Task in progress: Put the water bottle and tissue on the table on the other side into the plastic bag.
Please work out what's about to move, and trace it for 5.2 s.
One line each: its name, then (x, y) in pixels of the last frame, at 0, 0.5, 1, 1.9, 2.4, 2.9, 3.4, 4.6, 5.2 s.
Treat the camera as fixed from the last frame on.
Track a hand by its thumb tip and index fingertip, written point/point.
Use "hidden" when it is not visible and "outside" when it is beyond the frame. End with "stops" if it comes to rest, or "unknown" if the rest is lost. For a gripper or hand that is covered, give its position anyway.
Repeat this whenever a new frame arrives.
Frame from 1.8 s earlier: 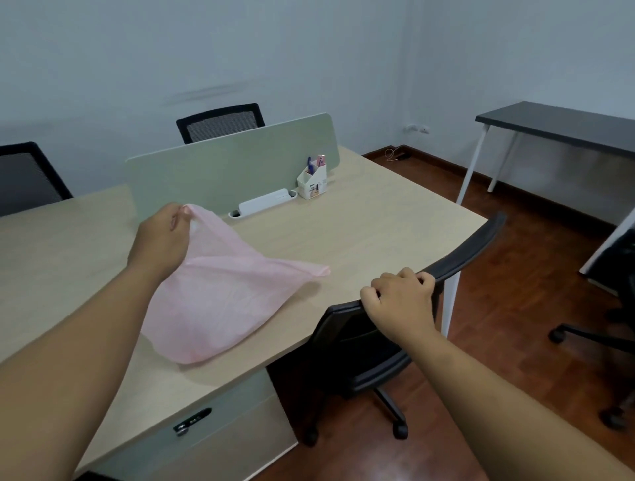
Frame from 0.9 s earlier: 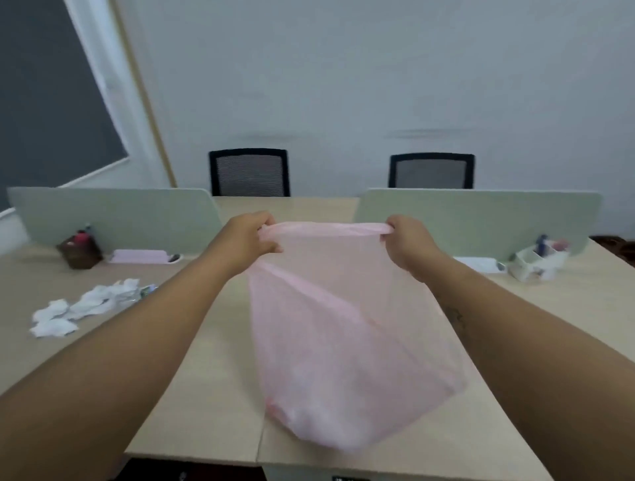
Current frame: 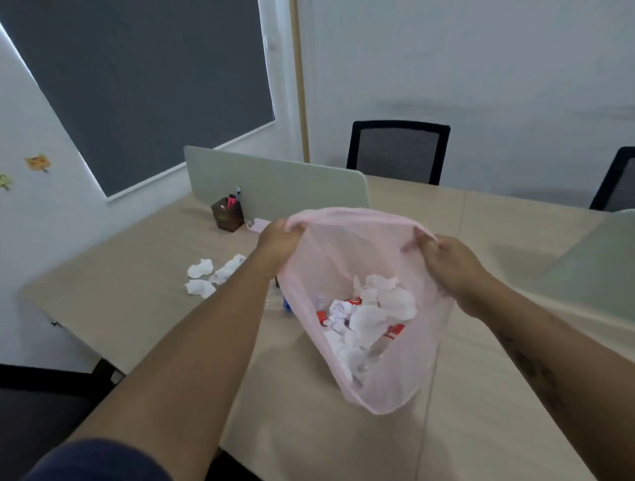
pink plastic bag: (365, 303) (340, 315) (359, 295) (350, 290) (368, 304) (354, 303) (349, 307) (310, 250) (297, 260)
water bottle with blue label: (285, 300) (276, 289) (269, 280) (296, 253) stops
water bottle with white cap and green label: (281, 274) (281, 274) (281, 274) (281, 274) (282, 267) (280, 242) (338, 255) hidden hidden
left hand: (302, 222)/(297, 230) (280, 284)/(280, 280) (274, 294)/(269, 273) (273, 227)/(266, 223) (283, 276)/(280, 259) (280, 258)/(276, 238) (329, 237)/(309, 211) (269, 225)/(265, 228) (261, 270)/(256, 258)
right hand: (418, 226)/(401, 252) (401, 226)/(397, 247) (434, 210)/(426, 230) (432, 200)/(413, 218) (405, 216)/(400, 232) (408, 208)/(395, 224) (424, 215)/(407, 231) (354, 178)/(346, 179) (343, 203)/(336, 211)

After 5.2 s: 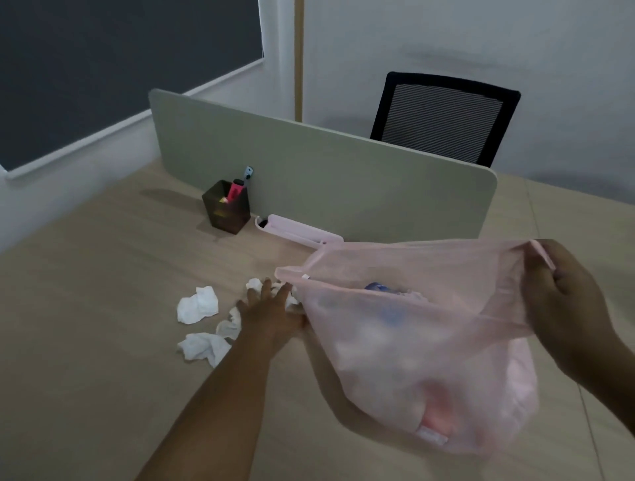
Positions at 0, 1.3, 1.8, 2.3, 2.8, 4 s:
pink plastic bag: (422, 342) (424, 354) (400, 360) (436, 369) (470, 380) (442, 375)
large crumpled white tissue: (253, 303) (387, 306) (387, 306) hidden hidden hidden
small crumpled white tissue: (197, 305) hidden (219, 322) (381, 302) hidden hidden
small crumpled white tissue: (204, 347) (204, 347) (222, 345) (372, 339) (282, 377) (308, 287)
left hand: (302, 310)/(286, 284) (262, 307)/(227, 276) (235, 320)/(223, 326) (376, 272)/(371, 283) (321, 290)/(306, 278) (305, 290)/(309, 276)
right hand: (535, 250)/(509, 260) (525, 261)/(498, 263) (470, 270)/(450, 277) (519, 277)/(492, 283) outside/(617, 330) (592, 316)/(554, 323)

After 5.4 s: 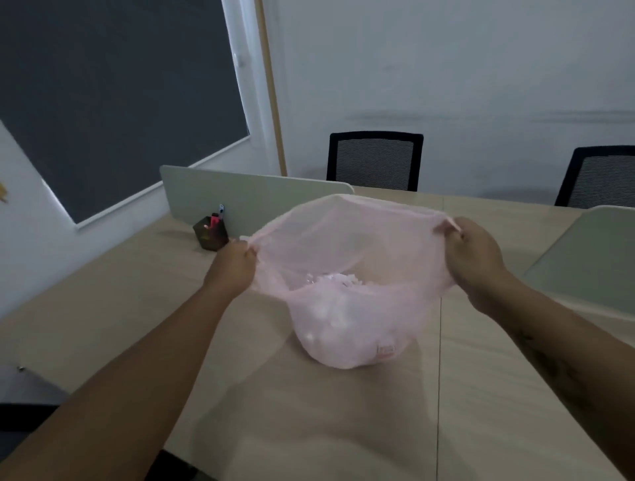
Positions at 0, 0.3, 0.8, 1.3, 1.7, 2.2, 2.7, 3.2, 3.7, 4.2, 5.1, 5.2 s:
pink plastic bag: (349, 280) (328, 345) (277, 387) (239, 406) (197, 433) (210, 426) (202, 411) (201, 412) (194, 415) (192, 408) (217, 426) (215, 427)
black mesh office chair: (30, 426) (30, 426) outside outside outside outside outside outside outside outside outside outside
crumpled white and yellowish tissue: hidden hidden outside outside outside outside outside outside (105, 472) (154, 439) (138, 458) (138, 458)
left hand: (244, 242)/(246, 255) (211, 320)/(197, 334) outside outside outside outside outside outside (148, 466)/(140, 456) (189, 422)/(206, 384) outside outside
right hand: (456, 221)/(436, 229) (423, 251)/(404, 255) (297, 287)/(288, 294) (236, 326)/(228, 328) (204, 357)/(194, 364) (228, 405)/(209, 411) (216, 409)/(205, 404) (223, 406)/(208, 420) (219, 409)/(204, 418) (227, 395)/(214, 398) (214, 400)/(213, 391) (213, 396)/(210, 384)

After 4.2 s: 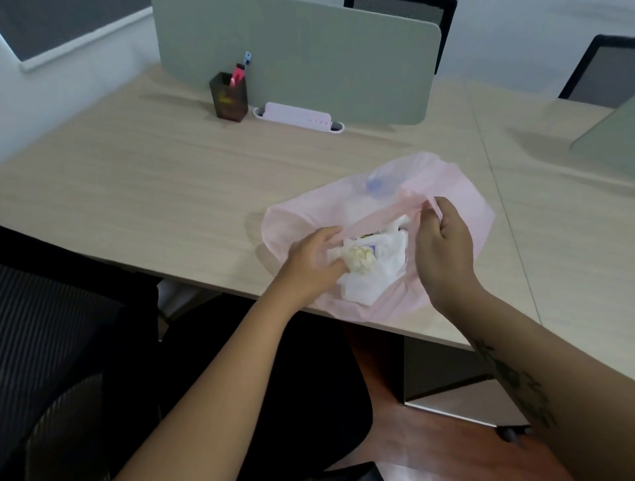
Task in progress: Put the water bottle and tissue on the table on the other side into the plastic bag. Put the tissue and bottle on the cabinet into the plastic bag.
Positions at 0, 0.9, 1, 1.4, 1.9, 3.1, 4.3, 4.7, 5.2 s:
pink plastic bag: (377, 233) (420, 242) (417, 243) (432, 229) (453, 230) (421, 207) outside outside hidden
black mesh office chair: (159, 382) (159, 382) (161, 432) (159, 415) (270, 397) outside stops
crumpled white and yellowish tissue: (357, 258) (346, 275) (346, 275) hidden hidden hidden hidden hidden hidden
left hand: (346, 258)/(343, 226) outside outside outside (185, 417)/(106, 401) (300, 220)/(283, 225) outside unknown
right hand: (433, 209)/(412, 217) (425, 214)/(403, 213) (424, 209)/(400, 205) (522, 139)/(495, 144) (551, 132)/(521, 132) (534, 97)/(511, 111) outside unknown

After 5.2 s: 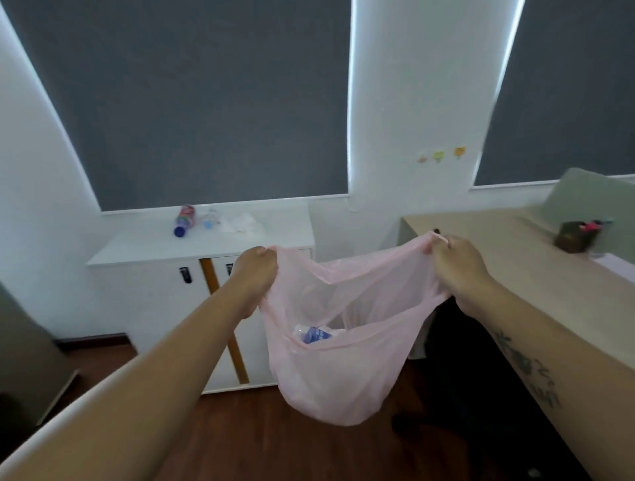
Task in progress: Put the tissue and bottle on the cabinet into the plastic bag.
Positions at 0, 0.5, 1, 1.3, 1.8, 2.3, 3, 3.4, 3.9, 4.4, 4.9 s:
pink plastic bag: (342, 332) (263, 291) (204, 264) (176, 259) (163, 256) (179, 255) (184, 249) (179, 242) (178, 248) (178, 250) (184, 252)
long crumpled white tissue: (240, 224) (240, 224) (240, 224) (240, 224) (240, 224) (234, 220) (200, 212) (173, 244) (172, 270) (182, 273) (176, 261)
left hand: (267, 248)/(278, 264) (179, 236)/(192, 251) (121, 222)/(135, 237) (98, 212)/(111, 226) (102, 216)/(112, 227) (117, 217)/(126, 230) (131, 211)/(134, 227) (132, 203)/(141, 216) (128, 210)/(131, 226) (128, 214)/(133, 226) (132, 220)/(141, 230)
right hand: (440, 238)/(423, 249) (325, 221)/(320, 231) (244, 204)/(242, 215) (228, 215)/(228, 223) (225, 229)/(225, 210) (233, 232)/(238, 230) (180, 202)/(189, 204) (144, 237)/(146, 245) (172, 278)/(158, 283) (211, 276)/(215, 273) (172, 257)/(169, 260)

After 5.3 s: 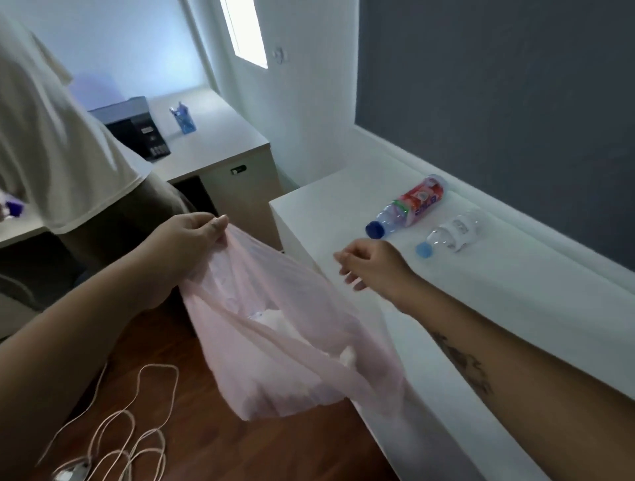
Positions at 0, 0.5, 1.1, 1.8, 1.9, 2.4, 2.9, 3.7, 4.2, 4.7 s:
pink plastic bag: (288, 332) (266, 247) (273, 166) (333, 138) (329, 139) (314, 140) (326, 157) (307, 163) (315, 155) (336, 148)
clear bottle with white label and light blue cap: (453, 233) (453, 233) (484, 237) (469, 102) (414, 61) (352, 129) (362, 203) hidden hidden hidden
bottle with red label and dark blue cap: (408, 206) (408, 206) (408, 206) (408, 206) (408, 206) (411, 194) (415, 182) (324, 75) (322, 120) hidden
left hand: (225, 214)/(228, 229) (199, 78)/(195, 113) outside outside outside outside/(346, 10) (316, 15)/(315, 44) outside/(310, 18) outside/(298, 9) outside
right hand: (338, 254)/(340, 262) (459, 259)/(440, 240) (480, 284)/(485, 277) (459, 151)/(478, 143) (421, 121)/(448, 106) (337, 136)/(342, 115) (411, 191)/(432, 182) (310, 112)/(338, 66) (352, 169)/(367, 155) (440, 173)/(439, 180)

